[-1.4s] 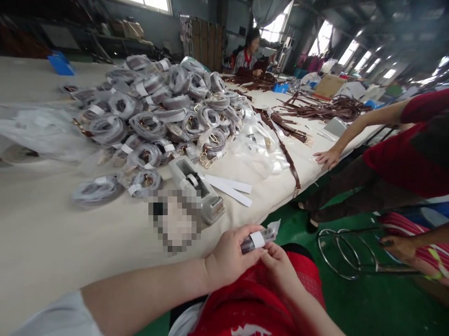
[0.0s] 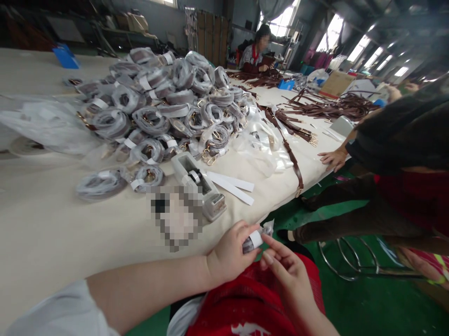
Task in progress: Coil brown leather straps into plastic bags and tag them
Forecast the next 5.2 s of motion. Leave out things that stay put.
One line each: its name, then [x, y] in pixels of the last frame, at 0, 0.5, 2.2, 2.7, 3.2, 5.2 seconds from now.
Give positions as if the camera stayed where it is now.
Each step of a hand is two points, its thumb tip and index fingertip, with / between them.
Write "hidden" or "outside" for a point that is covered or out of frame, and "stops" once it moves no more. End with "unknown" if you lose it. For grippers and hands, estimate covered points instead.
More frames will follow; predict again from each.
coiled bagged strap with white band: [255, 239] [256, 240] outside hidden hidden hidden
right hand: [265, 254]/[262, 237] [267, 260]/[265, 241] [221, 77]/[225, 95] [266, 179]/[268, 181] [266, 177]/[268, 181] [256, 287]/[249, 267]

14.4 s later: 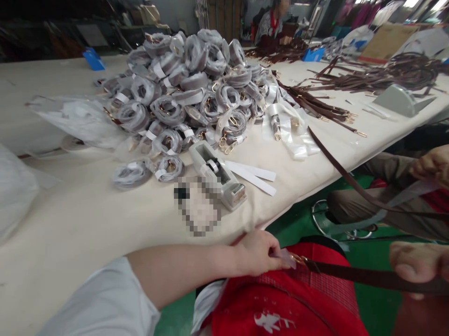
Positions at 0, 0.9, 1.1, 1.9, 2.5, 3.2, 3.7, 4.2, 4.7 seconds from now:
brown leather strap: [396, 280] [393, 274] [381, 267] [341, 233] [329, 234] [326, 237] [332, 239] [322, 238] [325, 232]
clear plastic sleeve bag: [285, 257] [286, 267] [288, 268] [279, 274] [280, 265] [276, 265] [283, 262] [278, 266] [278, 264]
left hand: [292, 270]/[280, 264] [296, 282]/[289, 272] [296, 285]/[291, 274] [302, 278]/[281, 273] [301, 270]/[289, 269] [300, 261]/[283, 262] [299, 264]/[298, 259] [300, 267]/[293, 263] [300, 265]/[294, 262]

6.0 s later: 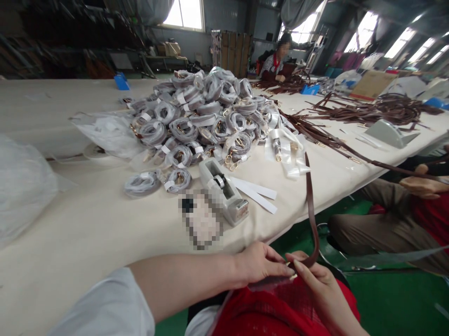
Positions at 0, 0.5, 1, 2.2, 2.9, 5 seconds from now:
brown leather strap: [315, 249] [334, 257] [329, 252] [327, 257] [334, 256] [299, 242]
clear plastic sleeve bag: [272, 281] [282, 280] [281, 277] [281, 282] [279, 283] [280, 271]
left hand: [298, 274]/[293, 272] [299, 271]/[292, 272] [294, 268]/[289, 268] [299, 273]/[294, 275] [300, 281]/[295, 288] [298, 276]/[294, 274]
right hand: [296, 264]/[289, 260] [313, 265]/[305, 259] [306, 261]/[307, 278] [305, 270]/[304, 284] [312, 270]/[305, 265] [313, 280]/[310, 270]

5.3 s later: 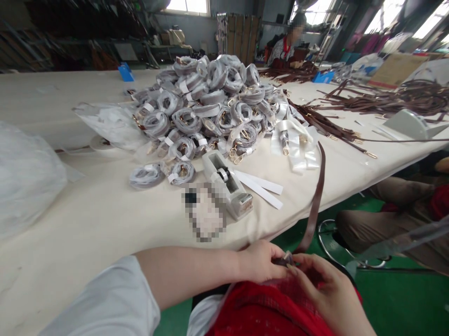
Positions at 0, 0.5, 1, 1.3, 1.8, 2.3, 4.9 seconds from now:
brown leather strap: [307, 239] [304, 239] [301, 243] [303, 242] [307, 241] [310, 247] [337, 286]
clear plastic sleeve bag: [283, 264] [284, 264] [283, 270] [284, 271] [290, 274] [293, 276] [297, 281]
left hand: [299, 279]/[288, 278] [298, 280]/[283, 276] [302, 284]/[284, 283] [302, 295]/[283, 285] [305, 296]/[289, 290] [307, 289]/[297, 296] [301, 283]/[286, 302]
right hand: [291, 270]/[290, 264] [296, 272]/[296, 278] [297, 272]/[295, 270] [294, 275]/[296, 267] [299, 279]/[300, 276] [324, 246]/[316, 245] unknown

